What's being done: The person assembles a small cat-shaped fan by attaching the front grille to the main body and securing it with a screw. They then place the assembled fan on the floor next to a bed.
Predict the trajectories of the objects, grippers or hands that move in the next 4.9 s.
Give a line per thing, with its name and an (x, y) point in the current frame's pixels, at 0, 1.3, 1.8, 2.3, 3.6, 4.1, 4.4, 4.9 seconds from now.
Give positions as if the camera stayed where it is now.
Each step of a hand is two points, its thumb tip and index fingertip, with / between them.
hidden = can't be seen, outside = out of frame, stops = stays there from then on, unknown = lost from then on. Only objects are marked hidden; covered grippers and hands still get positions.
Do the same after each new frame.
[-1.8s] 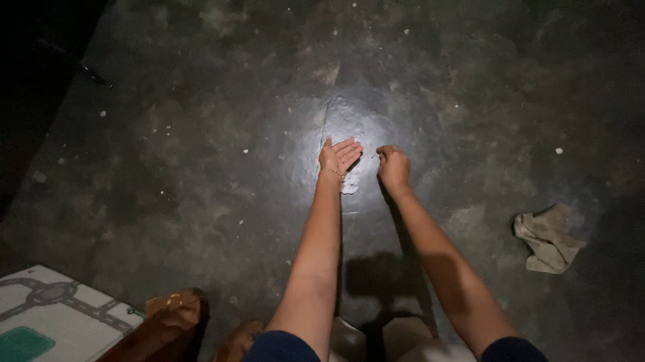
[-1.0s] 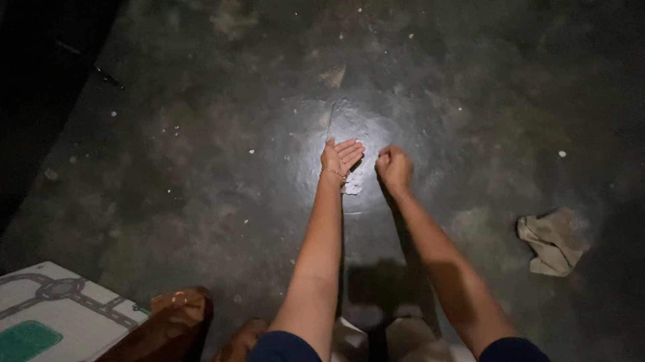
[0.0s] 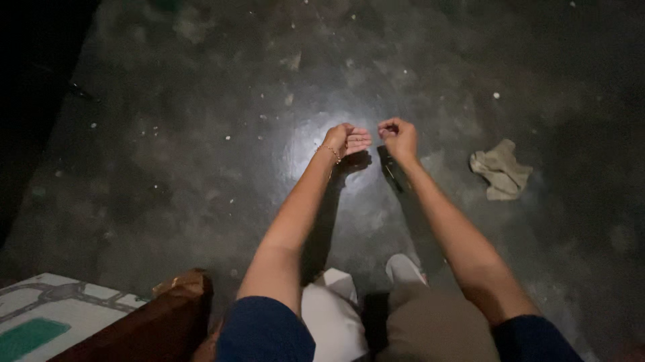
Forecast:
small black-handled screwdriver: (393, 179) (383, 165) (367, 131) (354, 51) hidden hidden hidden hidden
left hand: (352, 127)/(366, 132) (340, 140)/(357, 149) (330, 118)/(346, 123) (320, 52)/(337, 57) unknown
right hand: (384, 128)/(380, 125) (381, 161)/(381, 159) (368, 123)/(359, 120) (358, 52)/(349, 46) unknown

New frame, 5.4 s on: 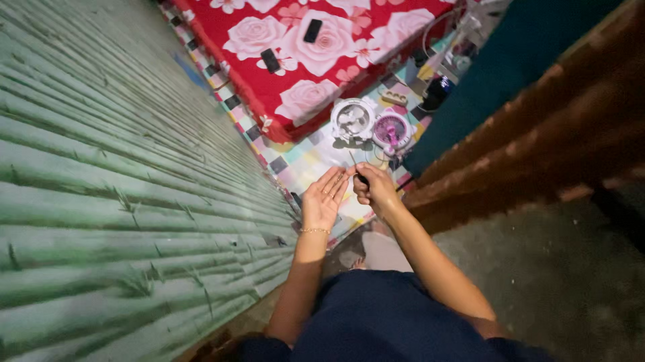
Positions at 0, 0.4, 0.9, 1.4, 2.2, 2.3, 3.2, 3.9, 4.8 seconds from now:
small black-handled screwdriver: (360, 174) (331, 105) (319, 42) outside outside outside (365, 76) (376, 95) (355, 116)
small dark screws: (334, 185) (313, 136) (303, 86) hidden hidden hidden hidden hidden hidden
left hand: (318, 180)/(335, 170) (295, 126)/(307, 113) (283, 67)/(295, 57) outside outside outside (357, 66)/(363, 70) (365, 89)/(371, 93) (351, 117)/(355, 121)
right hand: (361, 166)/(352, 175) (332, 101)/(325, 109) (322, 43)/(317, 50) outside outside outside (367, 76)/(364, 75) (375, 96)/(374, 95) (352, 119)/(353, 116)

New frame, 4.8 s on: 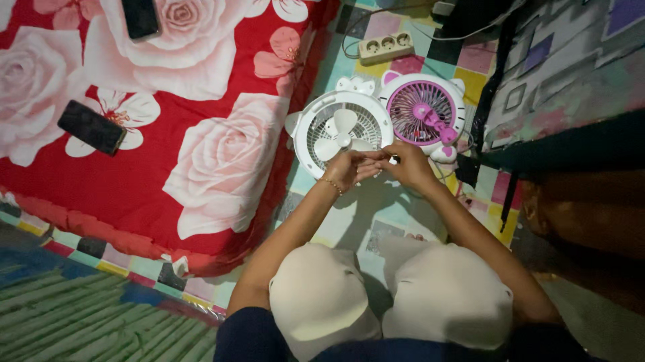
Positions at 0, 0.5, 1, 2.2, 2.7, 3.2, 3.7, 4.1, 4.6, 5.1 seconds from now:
small black-handled screwdriver: (392, 159) (404, 163) (404, 152) (226, 133) (229, 130) (224, 130) (230, 135) stops
pink plastic bow: (438, 126) (438, 126) (438, 126) (438, 126) (438, 126) (438, 126) (438, 126) (438, 126) (438, 126) (433, 107)
left hand: (361, 154)/(376, 156) (387, 163)/(398, 159) (389, 155)/(396, 150) (183, 157)/(173, 143) (175, 154)/(166, 141) (176, 161)/(164, 149) (290, 138)/(292, 129) (372, 118)/(377, 111) (418, 91)/(417, 89) (427, 100)/(421, 97)
right hand: (381, 166)/(378, 156) (400, 165)/(403, 158) (397, 153)/(401, 150) (191, 145)/(195, 145) (196, 138)/(195, 137) (204, 134)/(195, 121) (354, 94)/(351, 89) (399, 105)/(396, 100) (452, 106)/(456, 99) (438, 108)/(451, 97)

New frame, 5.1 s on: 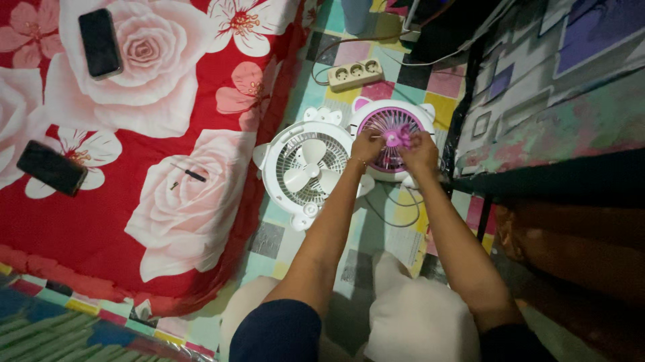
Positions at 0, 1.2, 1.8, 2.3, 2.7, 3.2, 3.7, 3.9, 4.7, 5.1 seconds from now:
white fan body with blades: (310, 169) (310, 169) (310, 169) (310, 169) (310, 169) (310, 169) (310, 169) (310, 169) (312, 179) (333, 174)
pink and white cat-face front grille: (392, 139) (391, 137) (402, 105) (403, 104) (395, 101) (350, 124) (318, 161) (315, 161) (317, 162) (338, 160)
pink plastic bow: (399, 138) (375, 129) (368, 118) (325, 123) (282, 141) (281, 151) (272, 198) (272, 198) (268, 198) (279, 190)
left hand: (387, 136)/(382, 132) (383, 127)/(386, 132) (383, 121)/(379, 129) (325, 138)/(331, 138) (288, 152)/(294, 151) (286, 162)/(288, 158) (279, 205)/(270, 199) (279, 205)/(272, 201) (279, 201)/(268, 199) (290, 197)/(282, 200)
right hand: (397, 146)/(409, 135) (415, 145)/(430, 151) (436, 122)/(457, 122) (442, 120)/(465, 119) (431, 116)/(452, 114) (383, 138)/(392, 135) (343, 163)/(353, 150) (341, 162)/(351, 149) (340, 161)/(350, 149) (361, 165)/(371, 156)

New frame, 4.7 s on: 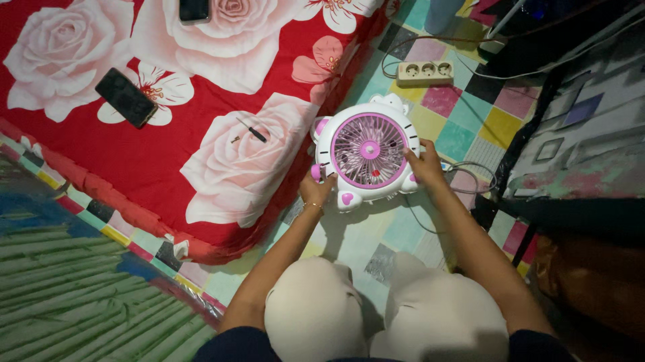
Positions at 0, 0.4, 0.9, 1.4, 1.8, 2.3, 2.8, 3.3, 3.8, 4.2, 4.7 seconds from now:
white fan body with blades: (365, 164) (387, 163) stops
pink and white cat-face front grille: (370, 150) (392, 152) stops
pink plastic bow: (316, 173) (329, 168) (331, 168) (329, 169) (331, 168) (331, 168) (331, 167) (331, 160) (329, 160) (324, 152) (386, 138)
left hand: (336, 176)/(323, 172) (349, 173)/(339, 175) (350, 173)/(337, 175) (347, 170)/(338, 177) (349, 171)/(335, 169) (349, 172)/(337, 166) (351, 170)/(340, 167) (351, 158)/(344, 168) (350, 159)/(344, 169) (342, 148)/(331, 148) (387, 148)/(385, 132)
right hand: (405, 150)/(416, 141) (425, 159)/(436, 152) (426, 161)/(440, 151) (428, 162)/(440, 152) (430, 162)/(444, 156) (429, 162)/(441, 159) (432, 163)/(442, 160) (434, 152)/(429, 155) (430, 152)/(427, 157) (434, 150)/(447, 146) (407, 134)/(398, 133)

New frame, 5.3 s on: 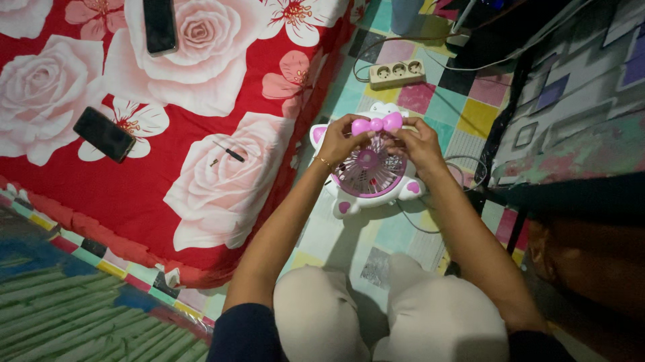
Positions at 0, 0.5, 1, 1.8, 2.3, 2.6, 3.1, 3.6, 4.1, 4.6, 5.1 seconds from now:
white fan body with blades: (368, 170) (368, 170) (368, 170) (368, 170) (368, 170) (368, 170) (368, 170) (368, 170) (362, 167) (367, 161) (359, 159)
pink and white cat-face front grille: (369, 161) (369, 161) (369, 161) (369, 161) (369, 161) (369, 161) (369, 161) (369, 161) (362, 159) (367, 163) (359, 173)
pink plastic bow: (377, 125) (394, 116) (392, 106) (389, 105) (389, 105) (388, 104) (388, 103) (389, 104) (388, 106) (399, 102) (391, 123)
left hand: (372, 135)/(368, 124) (368, 150)/(360, 125) (370, 182)/(374, 144) (371, 182)/(372, 144) (372, 182)/(374, 143) (372, 181)/(374, 143) (370, 181)/(371, 144) (370, 181)/(371, 143) (340, 150)/(303, 136) (338, 153)/(321, 140) (333, 164)/(316, 142)
right hand: (393, 129)/(396, 121) (401, 135)/(411, 115) (398, 118)/(408, 105) (396, 119)/(403, 104) (395, 116)/(402, 102) (396, 116)/(402, 101) (395, 113)/(399, 100) (398, 108)/(399, 100) (397, 111)/(400, 104) (408, 111)/(413, 98) (396, 135)/(408, 116)

